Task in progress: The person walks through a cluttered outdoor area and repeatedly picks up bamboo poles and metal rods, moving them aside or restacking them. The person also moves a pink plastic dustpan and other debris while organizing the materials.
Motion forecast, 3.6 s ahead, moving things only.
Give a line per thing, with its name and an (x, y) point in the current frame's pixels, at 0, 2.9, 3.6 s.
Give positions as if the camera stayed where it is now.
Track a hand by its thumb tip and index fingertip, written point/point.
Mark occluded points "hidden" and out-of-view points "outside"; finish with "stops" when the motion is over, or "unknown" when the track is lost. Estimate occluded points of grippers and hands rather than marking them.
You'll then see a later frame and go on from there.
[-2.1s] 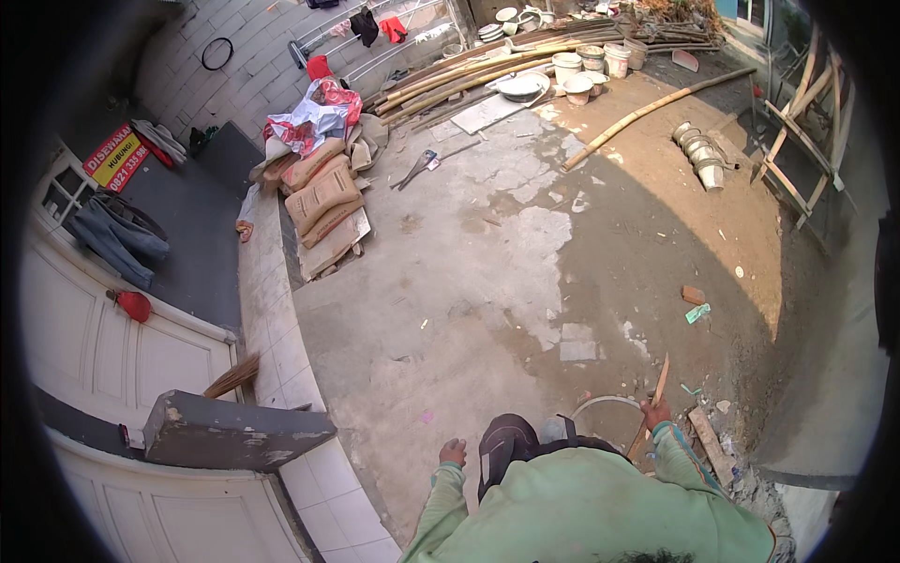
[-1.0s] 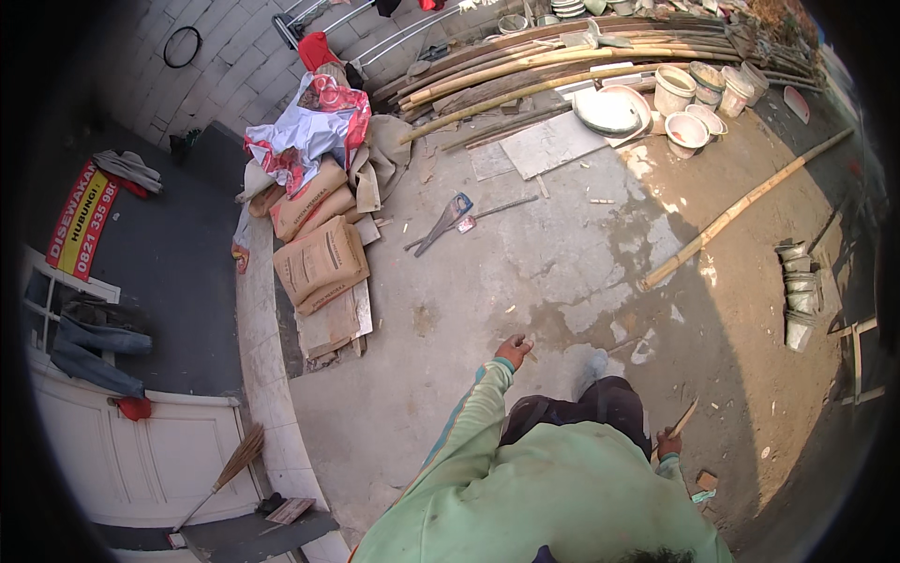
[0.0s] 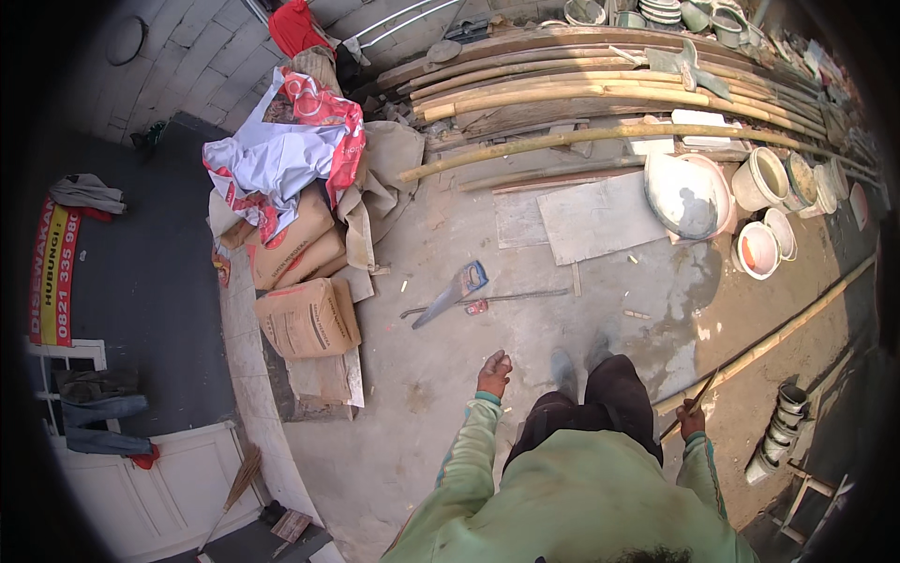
thin wooden stick: (689, 404) (529, 147) (529, 147)
left hand: (508, 359)/(503, 352) (271, 7)/outside outside
right hand: (679, 410)/(685, 402) (606, 189)/(614, 193) (628, 237)/(638, 243)

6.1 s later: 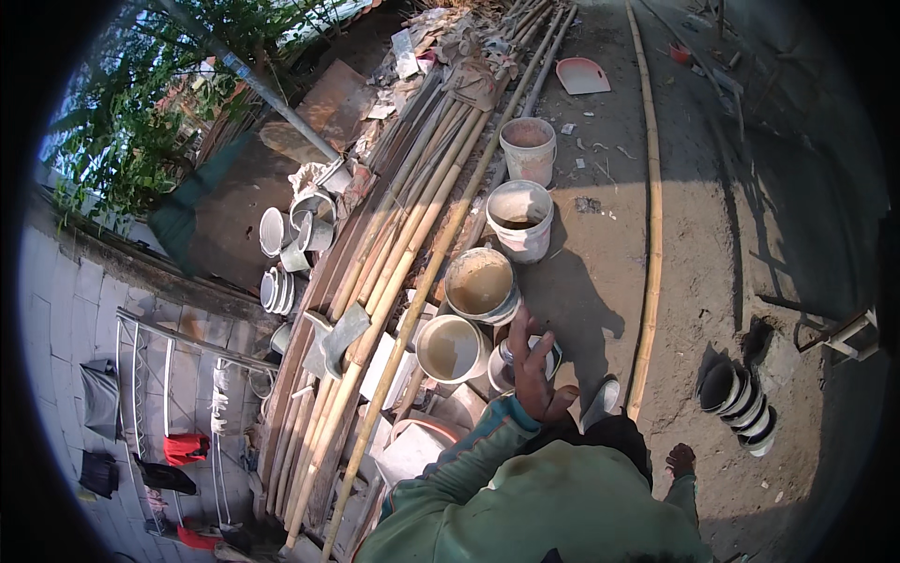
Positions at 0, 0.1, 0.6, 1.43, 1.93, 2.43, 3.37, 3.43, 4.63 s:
left hand: (578, 389)/(548, 332) (596, 330)/(578, 292) (540, 334)/(530, 339) (574, 190)/(567, 196) (570, 116)/(568, 124) (558, 85)/(555, 89) (591, 39)/(588, 44) (590, 41)/(587, 45) (592, 6)/(593, 10)
right hand: (675, 449)/(678, 444) (723, 409)/(721, 407) (713, 294)/(712, 291) (694, 151)/(693, 153) (671, 82)/(675, 85) (664, 72)/(667, 75) (665, 39)/(667, 43) (665, 42)/(667, 45) (647, 10)/(647, 12)

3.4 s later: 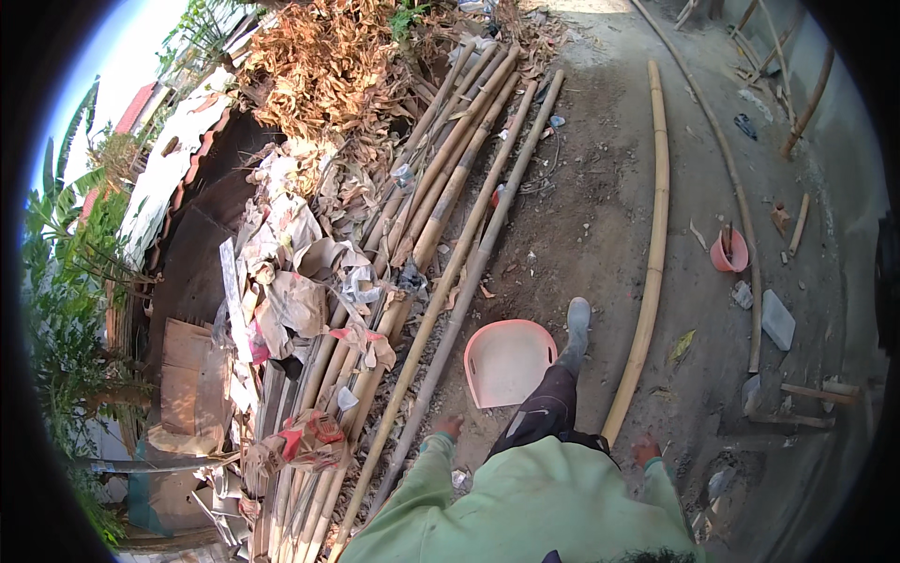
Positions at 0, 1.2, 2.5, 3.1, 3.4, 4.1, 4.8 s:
left hand: (468, 422)/(464, 416) (522, 234)/(524, 247) (529, 128)/(531, 140) (566, 88)/(567, 102) (547, 66)/(547, 80) (552, 71)/(553, 83) (576, 89)/(581, 99)
right hand: (636, 447)/(639, 439) (668, 194)/(666, 193) (577, 61)/(577, 60) (580, 53)/(583, 59) (585, 57)/(588, 63) (593, 59)/(594, 62) (579, 42)/(581, 46)

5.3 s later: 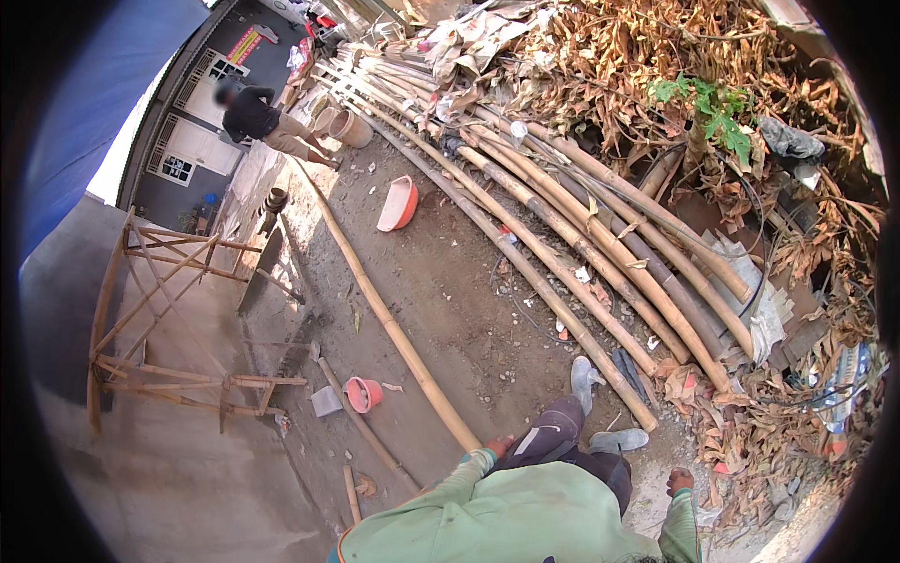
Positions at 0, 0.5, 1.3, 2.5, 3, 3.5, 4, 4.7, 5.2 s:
long slender bamboo pole: (499, 211) (499, 211) (499, 211) (547, 270) (555, 275) (547, 288) (559, 326) stops
bamboo pole with dark mottling: (541, 211) (541, 211) (541, 211) (541, 211) (541, 211) (541, 211) (541, 211) (621, 255) (559, 288)
left hand: (530, 435)/(524, 435) (544, 395)/(544, 398) (575, 455)/(564, 454) (598, 472)/(587, 453) stops
right hand: (683, 472)/(682, 472) (666, 434)/(668, 433) (670, 425)/(676, 419) (654, 391)/(656, 375) (650, 391)/(655, 372) (641, 433)/(652, 414) (638, 429)/(651, 417) (696, 358)/(702, 371) (664, 402)/(664, 410)

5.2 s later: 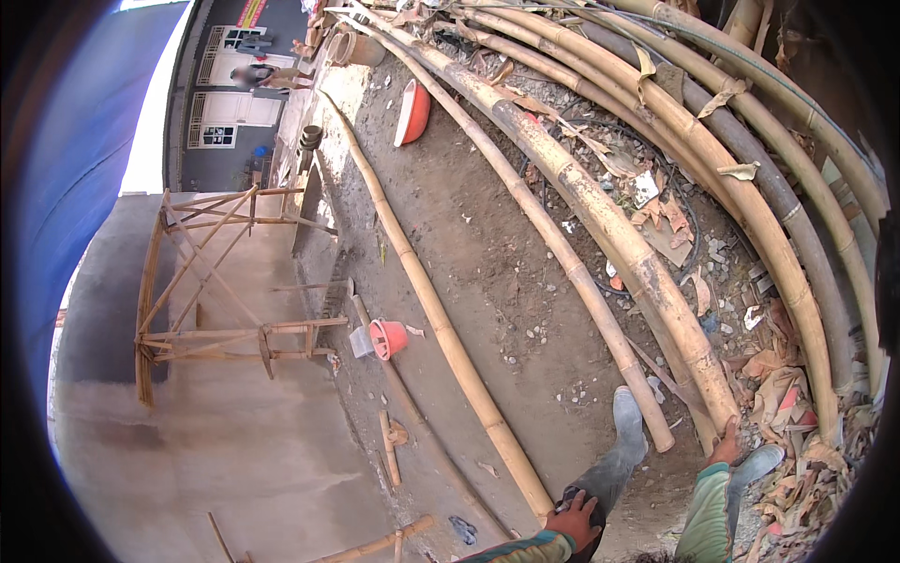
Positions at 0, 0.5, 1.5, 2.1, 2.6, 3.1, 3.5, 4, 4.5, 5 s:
bamboo pole with dark mottling: (591, 197) (633, 240) (677, 252) (686, 263) (686, 263) (686, 263) (686, 263) (616, 231) (622, 254) (567, 257)
smooth tan bamboo pole: (640, 121) (640, 121) (640, 121) (776, 296) (756, 268) (751, 274) (767, 272) (658, 240) (654, 255) (602, 261)
left hand: (597, 527)/(593, 498) (599, 533)/(595, 501) (754, 375)/(758, 381) (792, 342)/(799, 342) (781, 342)/(800, 345) (788, 367)/(798, 368) (793, 364)/(788, 364) (725, 384)/(713, 379) (735, 387)/(727, 382) (696, 423)/(685, 417)
right hand: (733, 419)/(730, 423) (740, 420)/(734, 422) (835, 432)/(832, 431) (809, 431)/(807, 417) (804, 405)/(805, 390) (786, 395)/(785, 383) (789, 375)/(784, 363) (746, 406)/(757, 376) (727, 435)/(742, 398) (687, 471)/(701, 434)

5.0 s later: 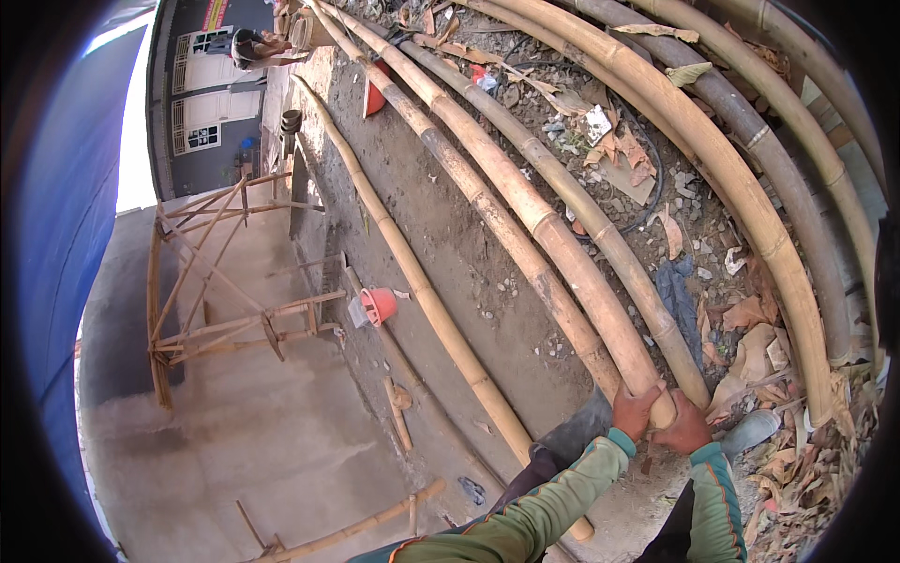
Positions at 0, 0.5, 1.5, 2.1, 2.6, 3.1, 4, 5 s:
bamboo pole with dark mottling: (492, 211) (399, 117) (399, 117) (399, 117) (399, 117) (399, 117) (399, 117) (404, 60)
smooth tan bamboo pole: (534, 211) (575, 222) (486, 150) (404, 107) stops
left hand: (659, 384)/(649, 376) (660, 381)/(645, 367) (560, 492)/(547, 458) (460, 478)/(470, 464) (406, 429)/(419, 427) (349, 340)/(363, 338) (292, 178)/(298, 180) (361, 61)/(377, 64)
right hand: (650, 438)/(667, 396) (672, 411)/(686, 372) (702, 428)/(727, 405) (740, 537)/(761, 518) (625, 333)/(651, 305) (394, 206)/(405, 196) (345, 94)/(355, 90) (370, 76)/(386, 65)

